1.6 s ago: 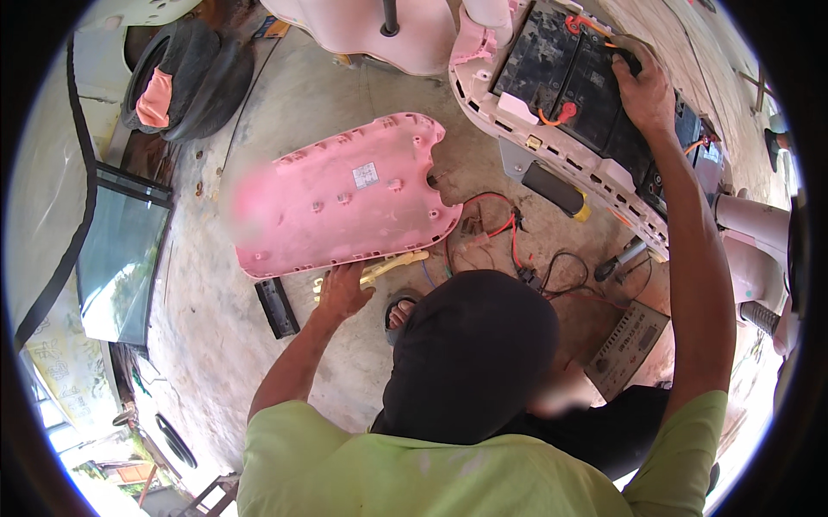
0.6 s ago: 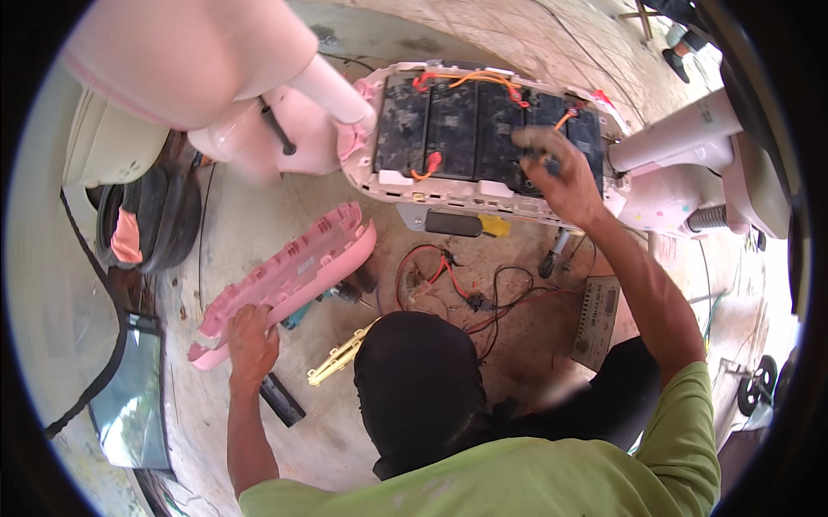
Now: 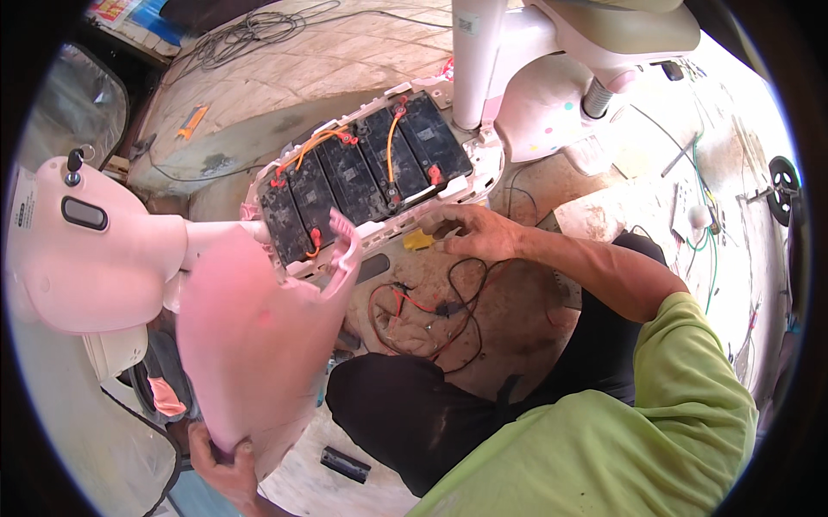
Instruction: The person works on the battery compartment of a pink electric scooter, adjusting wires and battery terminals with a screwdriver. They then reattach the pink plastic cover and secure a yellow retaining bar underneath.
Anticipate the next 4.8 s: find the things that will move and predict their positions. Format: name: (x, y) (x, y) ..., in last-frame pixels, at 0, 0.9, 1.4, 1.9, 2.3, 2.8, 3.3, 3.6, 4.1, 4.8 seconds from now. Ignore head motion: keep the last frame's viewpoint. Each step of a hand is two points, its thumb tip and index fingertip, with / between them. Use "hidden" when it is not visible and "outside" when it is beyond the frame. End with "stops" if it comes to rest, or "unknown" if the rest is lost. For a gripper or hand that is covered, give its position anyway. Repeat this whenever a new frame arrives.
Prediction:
pink plastic battery cover: (259, 339) (324, 230) (364, 208) (350, 197) (351, 184) (362, 200) (400, 239) (390, 205) (383, 195) (349, 202)
left hand: (245, 444)/(218, 429) (217, 240)/(230, 241) (292, 149)/(282, 154) (284, 114)/(269, 124) (282, 101)/(268, 109) (253, 183)/(236, 194) (335, 157)/(300, 166) (362, 92)/(332, 104) (385, 83)/(362, 92) (315, 100)/(309, 101)
right hand: (446, 248)/(423, 228) (436, 241)/(419, 235) (437, 242)/(429, 249) (443, 229)/(432, 240) (462, 209)/(441, 216) (463, 251)/(447, 237) (486, 308)/(476, 298) (488, 274)/(469, 268) (470, 266)/(453, 266) (415, 279)/(402, 281)

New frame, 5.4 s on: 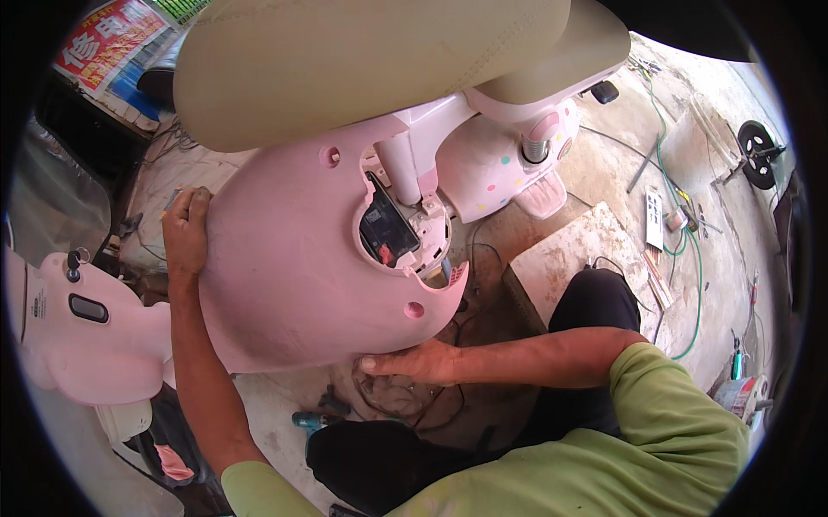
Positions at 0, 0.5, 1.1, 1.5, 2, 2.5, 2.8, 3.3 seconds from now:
pink plastic battery cover: (291, 265) (290, 268) (295, 272) (295, 281) (305, 276) (296, 273) stops
left hand: (201, 192)/(206, 201) (206, 188)/(211, 206) (221, 191)/(224, 196) (329, 154)/(313, 127) (349, 160)/(323, 130) (273, 216)/(254, 182) (207, 327)/(200, 316) (205, 345)/(203, 341)
right hand: (363, 365)/(353, 341) (409, 366)/(385, 315) (413, 353)/(381, 312) (414, 357)/(381, 315) (417, 360)/(382, 320) (418, 360)/(384, 321) (423, 359)/(388, 320) (437, 357)/(400, 320)

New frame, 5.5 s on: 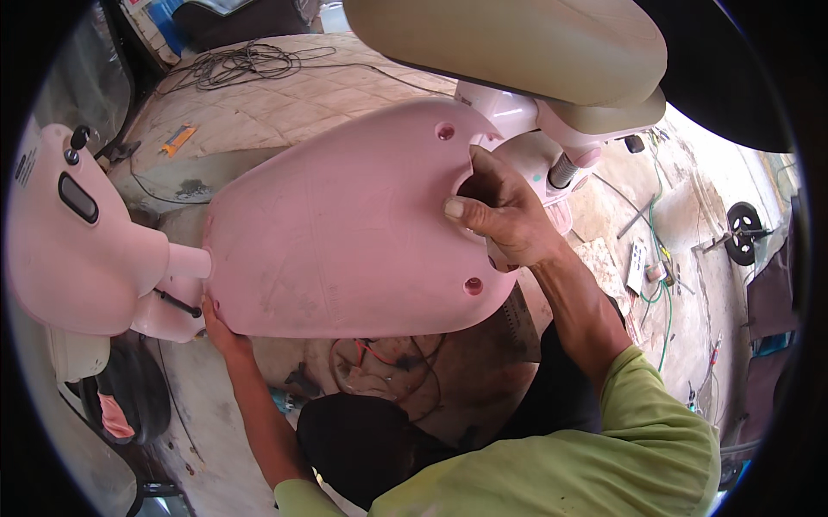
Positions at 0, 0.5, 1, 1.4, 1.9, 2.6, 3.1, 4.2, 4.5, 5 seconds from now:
pink plastic battery cover: (343, 230) (325, 214) (306, 225) (299, 217) (396, 213) (388, 220) (393, 214) (326, 231) (293, 234) (348, 203)
left hand: (203, 295)/(212, 282) (200, 295)/(211, 280) (196, 298)/(208, 281) (207, 300)/(206, 304) (448, 102)/(424, 81) (453, 101)/(430, 73) (448, 97)/(429, 66) (366, 76)/(362, 71) (332, 69)/(331, 68) (422, 75)/(411, 71)
right hand: (444, 206)/(460, 185) (419, 188)/(445, 170) (424, 186)/(432, 178) (420, 190)/(431, 178) (422, 188)/(420, 191) (470, 117)/(481, 64) (470, 111)/(481, 69) (456, 95)/(477, 103) (446, 98)/(475, 74) (465, 89)/(476, 75)

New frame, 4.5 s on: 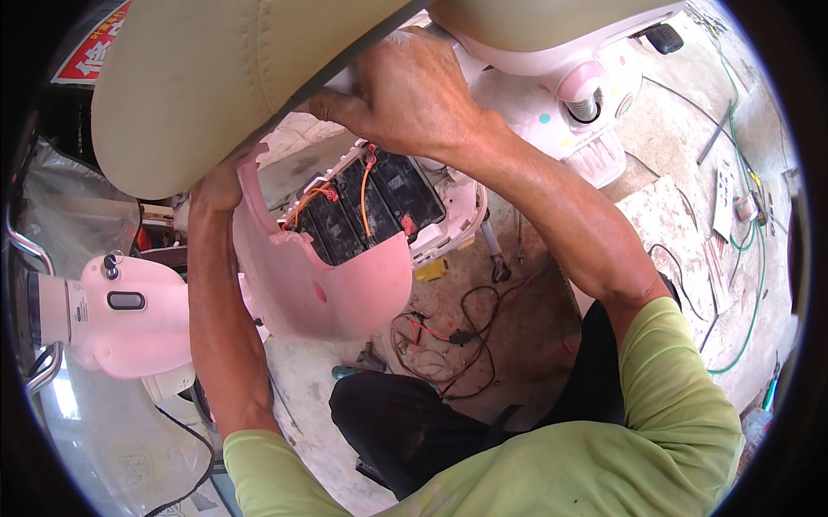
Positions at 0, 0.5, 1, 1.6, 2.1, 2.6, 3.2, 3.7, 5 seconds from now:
pink plastic battery cover: (272, 274) (300, 237) (323, 222) (359, 230) (365, 231) (360, 231) (362, 228) (338, 231) (322, 246)
left hand: (237, 123)/(248, 111) (302, 84)/(305, 77) (336, 59)/(320, 36) (385, 125)/(367, 106) (396, 138)/(368, 116) (365, 141)/(361, 124) (371, 133)/(363, 114) (400, 155)/(366, 134) (286, 299)/(280, 297)
right hand: (313, 109)/(349, 48) (353, 70)/(366, 42) (353, 75)/(351, 45) (354, 108)/(361, 67) (345, 108)/(356, 57) (338, 119)/(356, 64) (346, 108)/(360, 60) (360, 90)/(393, 58) (441, 10)/outside

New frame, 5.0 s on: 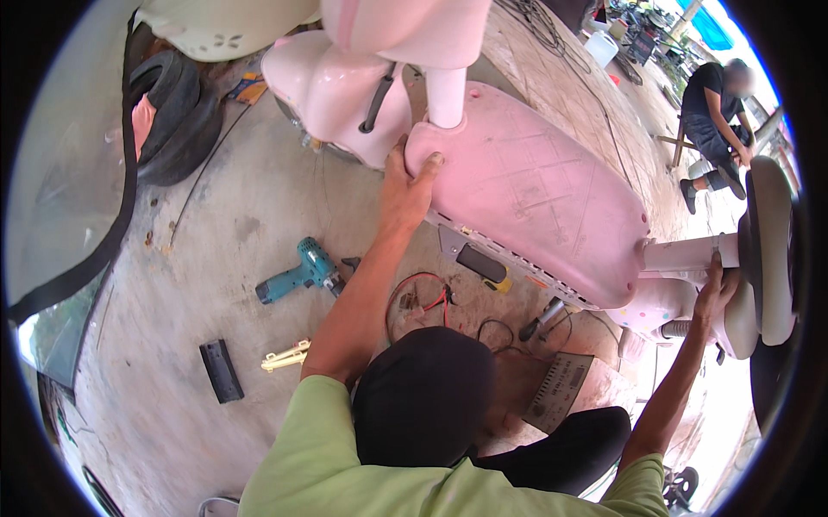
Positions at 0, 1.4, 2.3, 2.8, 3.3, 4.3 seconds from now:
pink plastic battery cover: (541, 194) (510, 198) (540, 194) (553, 209) (568, 211) (589, 192)
left hand: (437, 158)/(409, 141) (460, 213)/(427, 183) (426, 165)/(408, 161) (409, 156)/(400, 156) (408, 153)/(402, 155) (422, 141)/(417, 142)
right hand: (718, 255)/(725, 250) (733, 251)/(734, 244) (627, 319)/(643, 300) (640, 296)/(633, 286) (656, 286)/(649, 282) (679, 271)/(673, 267)

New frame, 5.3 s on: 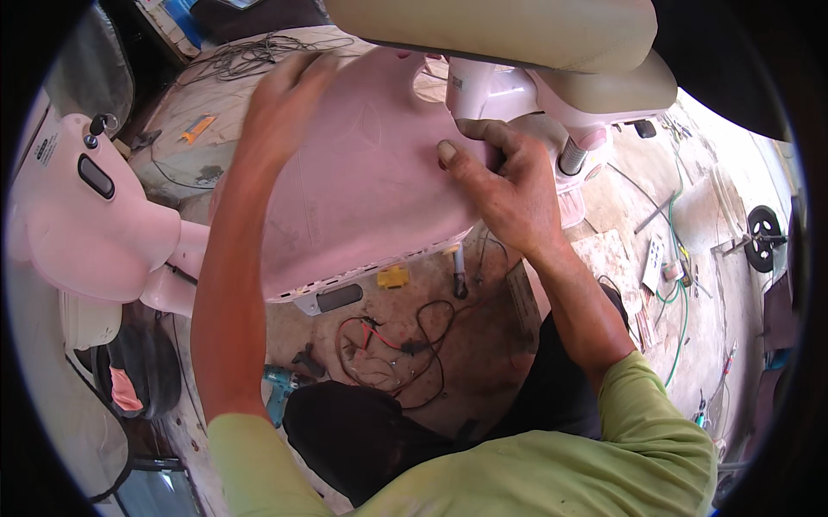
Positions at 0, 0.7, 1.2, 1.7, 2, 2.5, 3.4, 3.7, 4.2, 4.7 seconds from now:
pink plastic battery cover: (352, 181) (366, 175) (374, 174) (388, 174) (384, 174) (381, 167) (372, 156) (366, 170) (348, 201) (364, 190)
left hand: (328, 58)/(324, 60) (434, 58)/(430, 42) (441, 59)/(436, 30) (441, 65)/(437, 22) (433, 63)/(427, 14) (421, 33)/outside (369, 26)/(376, 15) (392, 60)/(377, 47) (467, 233)/(480, 186) (478, 212)/(493, 169)
right hand: (447, 152)/(459, 137) (490, 93)/(504, 80) (452, 72)/(458, 45) (455, 74)/(459, 43) (462, 79)/(462, 35) (461, 76)/(460, 52) (480, 113)/(478, 64) (470, 115)/(471, 71) (460, 107)/(461, 70) (462, 99)/(463, 66)

